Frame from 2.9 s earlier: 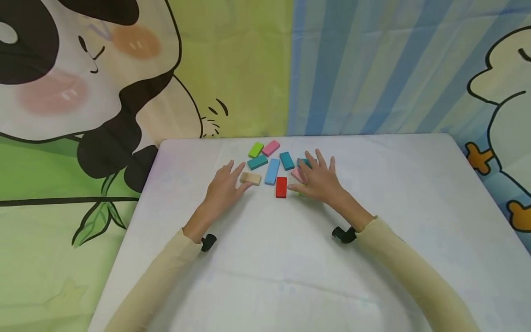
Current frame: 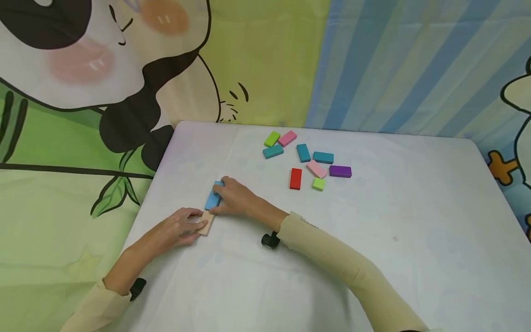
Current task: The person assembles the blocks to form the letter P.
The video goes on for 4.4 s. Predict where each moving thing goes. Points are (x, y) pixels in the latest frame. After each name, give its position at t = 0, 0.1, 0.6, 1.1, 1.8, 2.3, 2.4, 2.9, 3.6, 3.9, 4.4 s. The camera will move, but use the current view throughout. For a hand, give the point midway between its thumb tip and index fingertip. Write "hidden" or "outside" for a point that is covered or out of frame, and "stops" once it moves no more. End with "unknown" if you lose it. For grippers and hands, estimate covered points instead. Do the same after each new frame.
red block: (295, 179) (295, 179) (295, 179) (295, 179) (296, 179) (230, 173) (226, 175) (222, 176) (223, 174) stops
left hand: (198, 231) (198, 231) (200, 230) (209, 215) (210, 210) (210, 210) (210, 210) (210, 210) (211, 209) (212, 205) (214, 199)
right hand: (210, 204) (210, 204) (211, 204) (221, 194) (293, 186) (227, 177) stops

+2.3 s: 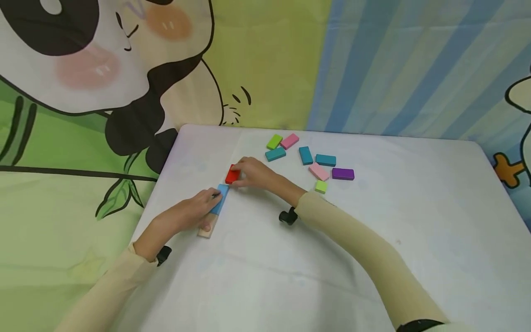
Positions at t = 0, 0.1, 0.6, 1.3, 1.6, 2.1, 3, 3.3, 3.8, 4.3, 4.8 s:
teal block: (275, 154) (275, 154) (275, 154) (275, 154) (275, 154) (275, 154) (271, 166) (242, 157) (234, 160) stops
left hand: (213, 212) (213, 212) (213, 212) (214, 211) (215, 207) (217, 202) (219, 201) (218, 202) (218, 202) (219, 199) (222, 196)
right hand: (230, 179) (226, 180) (222, 181) (223, 181) (224, 181) (226, 180) (267, 168) (240, 161) (229, 162) (231, 161) (276, 145)

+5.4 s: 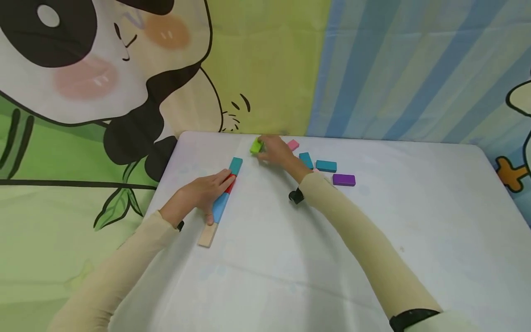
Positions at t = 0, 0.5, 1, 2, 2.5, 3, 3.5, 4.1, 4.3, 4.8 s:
lime green rectangular block: (256, 147) (240, 151) stops
bright pink block: (293, 145) (293, 145) (293, 145) (287, 150) (287, 149) (260, 151) (252, 152) stops
teal block: (306, 160) (306, 160) (306, 160) (306, 160) (306, 160) (306, 160) (306, 160) (303, 160) (301, 162) (276, 170)
right hand: (255, 149) (238, 151) (238, 154) (281, 146) (286, 149) (258, 153) (252, 152) (299, 162) (298, 164) (274, 170)

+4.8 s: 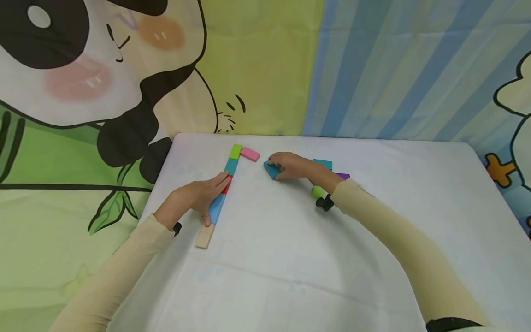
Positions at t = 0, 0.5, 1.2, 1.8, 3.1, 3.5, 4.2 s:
teal block: (323, 164) (323, 164) (322, 165) (322, 165) (273, 187) (271, 186) (270, 183)
right hand: (270, 170) (260, 170) (316, 165) (319, 166) (269, 188) (268, 187) (316, 176)

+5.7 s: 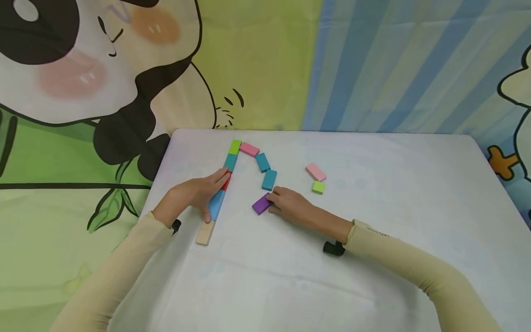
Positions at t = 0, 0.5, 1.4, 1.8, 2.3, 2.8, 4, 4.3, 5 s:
pale pink block: (316, 172) (316, 172) (308, 166) (242, 205) (237, 204) (242, 202) stops
small lime green square block: (318, 187) (318, 187) (318, 187) (318, 187) (318, 187) (314, 188) (221, 206) (227, 205) (228, 204)
right hand: (266, 207) (265, 201) (305, 173) (241, 207) (235, 207) (301, 187) (220, 212) (224, 210) (262, 200)

